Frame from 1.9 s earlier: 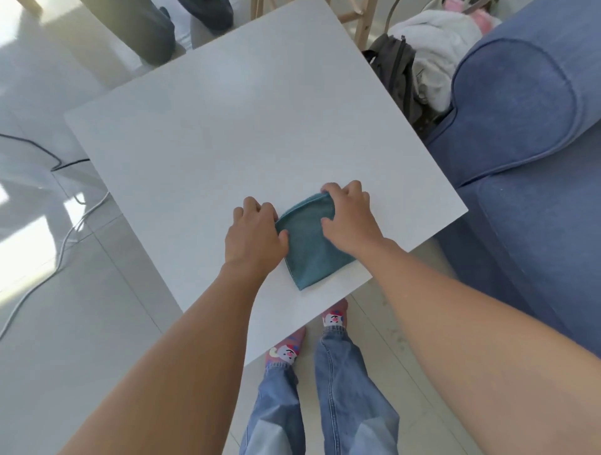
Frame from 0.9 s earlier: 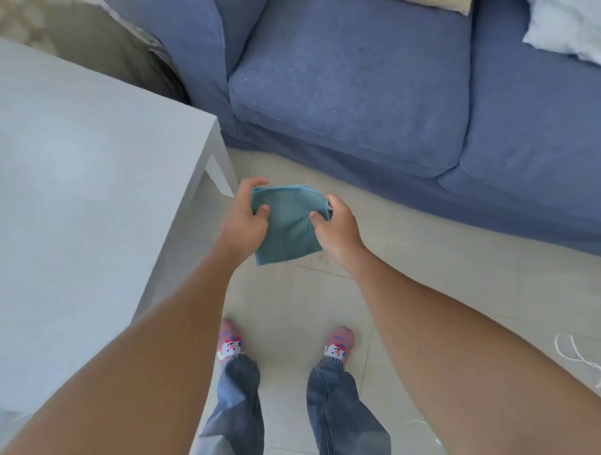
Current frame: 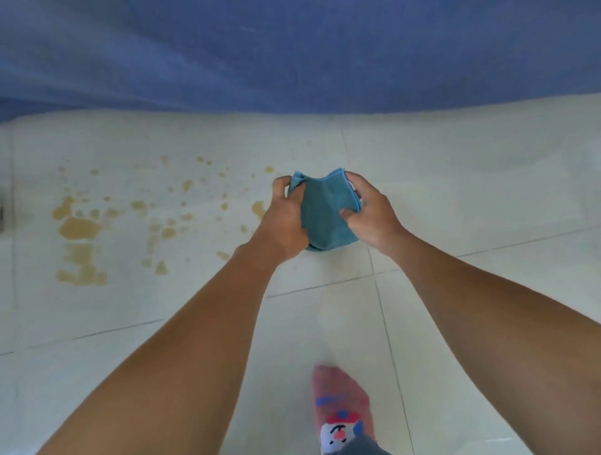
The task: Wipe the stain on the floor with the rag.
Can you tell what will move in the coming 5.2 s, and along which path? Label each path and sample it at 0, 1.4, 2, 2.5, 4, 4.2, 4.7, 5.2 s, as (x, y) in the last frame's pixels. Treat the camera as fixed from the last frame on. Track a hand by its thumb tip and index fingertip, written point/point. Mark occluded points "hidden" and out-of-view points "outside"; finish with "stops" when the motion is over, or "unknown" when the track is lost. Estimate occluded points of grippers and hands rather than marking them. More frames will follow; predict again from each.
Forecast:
teal folded rag: (325, 210) (348, 204) (373, 207) (394, 198) (334, 171) (332, 153) (324, 183) (331, 204)
left hand: (301, 229)/(309, 188) (327, 290)/(321, 257) (337, 305)/(335, 274) (338, 304)/(337, 270) (337, 306)/(337, 272) (336, 304)/(337, 271) (338, 304)/(340, 274) (325, 312)/(330, 286)
right hand: (347, 211)/(338, 175) (332, 209)/(335, 179) (359, 212)/(366, 186) (375, 197)/(391, 175) (317, 182)/(314, 147) (312, 160)/(315, 128) (304, 192)/(303, 161) (312, 212)/(310, 180)

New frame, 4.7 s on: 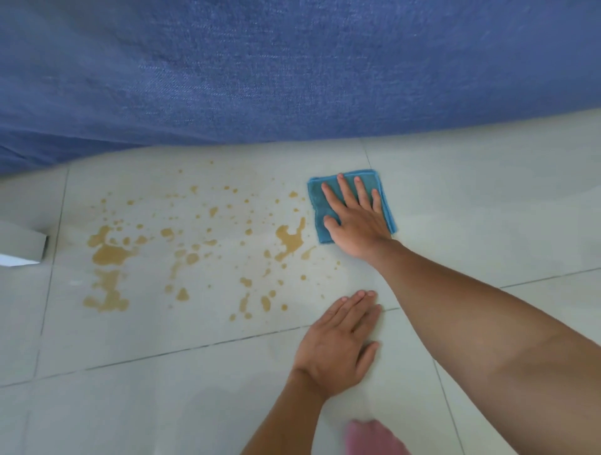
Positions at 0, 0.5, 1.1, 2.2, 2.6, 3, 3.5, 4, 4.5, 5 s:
teal folded rag: (350, 206) (359, 227) (363, 261) (323, 227) (316, 222) (298, 216) (295, 241) (309, 238) (331, 256) (297, 269)
left hand: (375, 342)/(375, 305) (360, 351)/(364, 319) (252, 352)/(178, 331) (249, 347)/(184, 331) (250, 346)/(185, 331) (249, 347)/(185, 330) (249, 347)/(185, 329) (248, 346)/(185, 329) (248, 352)/(185, 330) (220, 357)/(139, 332)
right hand: (329, 216)/(328, 185) (338, 236)/(335, 203) (343, 278)/(333, 240) (302, 240)/(298, 205) (294, 234)/(291, 200) (274, 231)/(269, 198) (275, 262)/(263, 228) (290, 259)/(278, 224) (307, 268)/(305, 230) (274, 290)/(263, 253)

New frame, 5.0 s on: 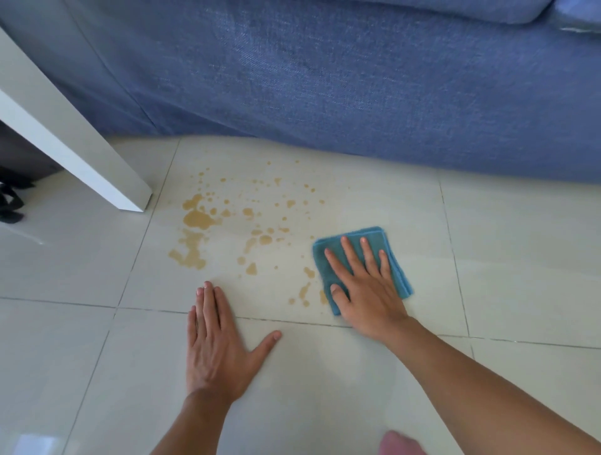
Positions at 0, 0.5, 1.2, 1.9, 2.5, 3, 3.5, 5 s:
teal folded rag: (361, 270) (351, 281) (316, 266) (322, 253) (290, 249) (261, 244) (257, 253) (263, 235)
left hand: (277, 331)/(213, 289) (273, 335)/(212, 287) (249, 325)/(184, 287) (248, 323)/(184, 286) (219, 303)/(151, 273) stops
right hand: (336, 284)/(330, 248) (334, 306)/(317, 270) (292, 285)/(280, 250) (305, 276)/(288, 245) (261, 276)/(253, 247) (242, 266)/(225, 244) (235, 273)/(225, 246) (237, 253)/(229, 228)

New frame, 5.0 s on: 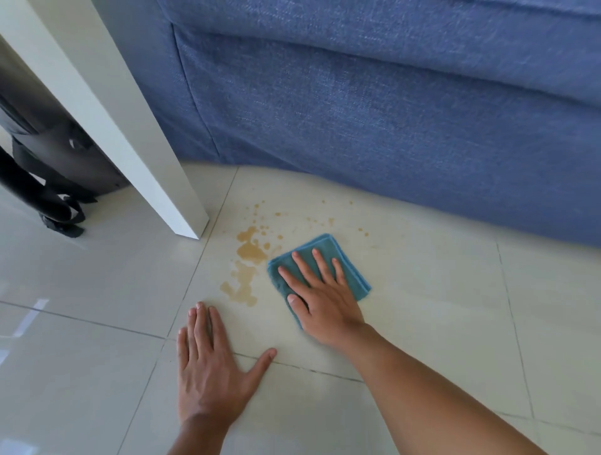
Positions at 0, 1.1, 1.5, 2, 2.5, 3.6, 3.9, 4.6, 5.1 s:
teal folded rag: (318, 279) (396, 293) (409, 281) (405, 255) (357, 220) (366, 281) (347, 247) (282, 188) (299, 217)
left hand: (272, 348)/(207, 309) (273, 349)/(211, 308) (273, 348)/(213, 309) (274, 345)/(214, 311) (273, 350)/(213, 310) (248, 320)/(185, 291) (247, 309)/(183, 288) (253, 311)/(193, 291) (253, 309)/(189, 289)
right hand: (292, 295)/(283, 266) (369, 300)/(363, 272) (378, 276)/(419, 251) (384, 252)/(404, 224) (343, 222)/(342, 189) (344, 279)/(350, 247) (335, 254)/(335, 216) (278, 188)/(258, 165) (304, 221)/(269, 203)

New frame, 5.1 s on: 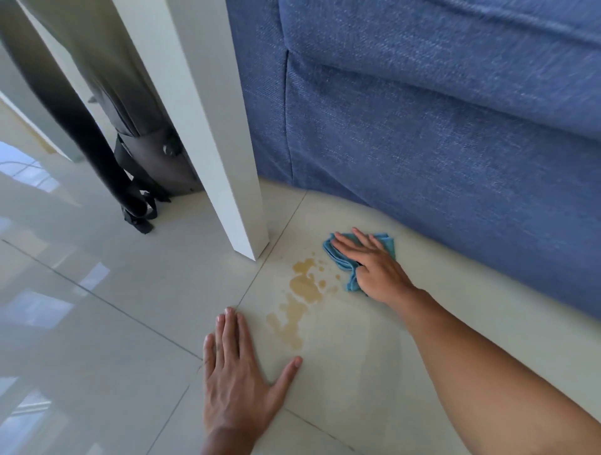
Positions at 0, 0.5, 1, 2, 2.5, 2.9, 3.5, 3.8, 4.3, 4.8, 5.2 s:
teal folded rag: (362, 260) (371, 317) (345, 254) (357, 318) (337, 281) (301, 272) (317, 317) (325, 325) (308, 286) (342, 318) (305, 310)
left hand: (297, 357)/(235, 315) (303, 401)/(236, 319) (301, 396)/(242, 326) (300, 394)/(241, 323) (301, 397)/(245, 327) (297, 392)/(240, 323) (300, 394)/(238, 317) (291, 403)/(232, 323) (290, 398)/(236, 324) stops
right hand: (366, 266)/(332, 238) (348, 320)/(368, 274) (349, 264)/(320, 228) (331, 325)/(354, 276) (325, 289)/(313, 245) (298, 285)/(270, 247) (312, 337)/(283, 288) (299, 356)/(297, 288) (271, 289)/(294, 250) (300, 330)/(328, 278) (278, 299)/(290, 265)

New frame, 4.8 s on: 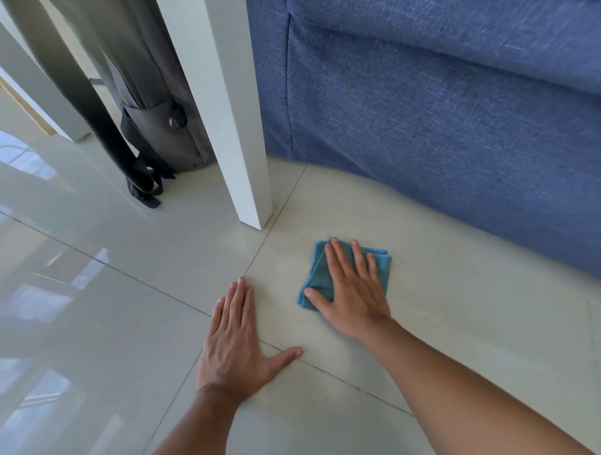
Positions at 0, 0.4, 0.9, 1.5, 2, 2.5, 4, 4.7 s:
teal folded rag: (346, 277) (311, 271) (314, 275) (345, 234) (341, 283) (317, 255) (349, 259) (382, 344)
left hand: (301, 345)/(247, 286) (302, 345)/(247, 285) (285, 272)/(276, 252) (325, 222)/(330, 219) (270, 304)/(259, 276) (299, 327)/(234, 289) (316, 373)/(249, 303) (314, 380)/(246, 301)
right hand: (308, 288)/(331, 242) (286, 261)/(295, 232) (340, 258)/(334, 253) (373, 232)/(368, 227) (379, 288)/(371, 284) (279, 265)/(289, 223) (309, 262)/(328, 225) (355, 376)/(337, 320)

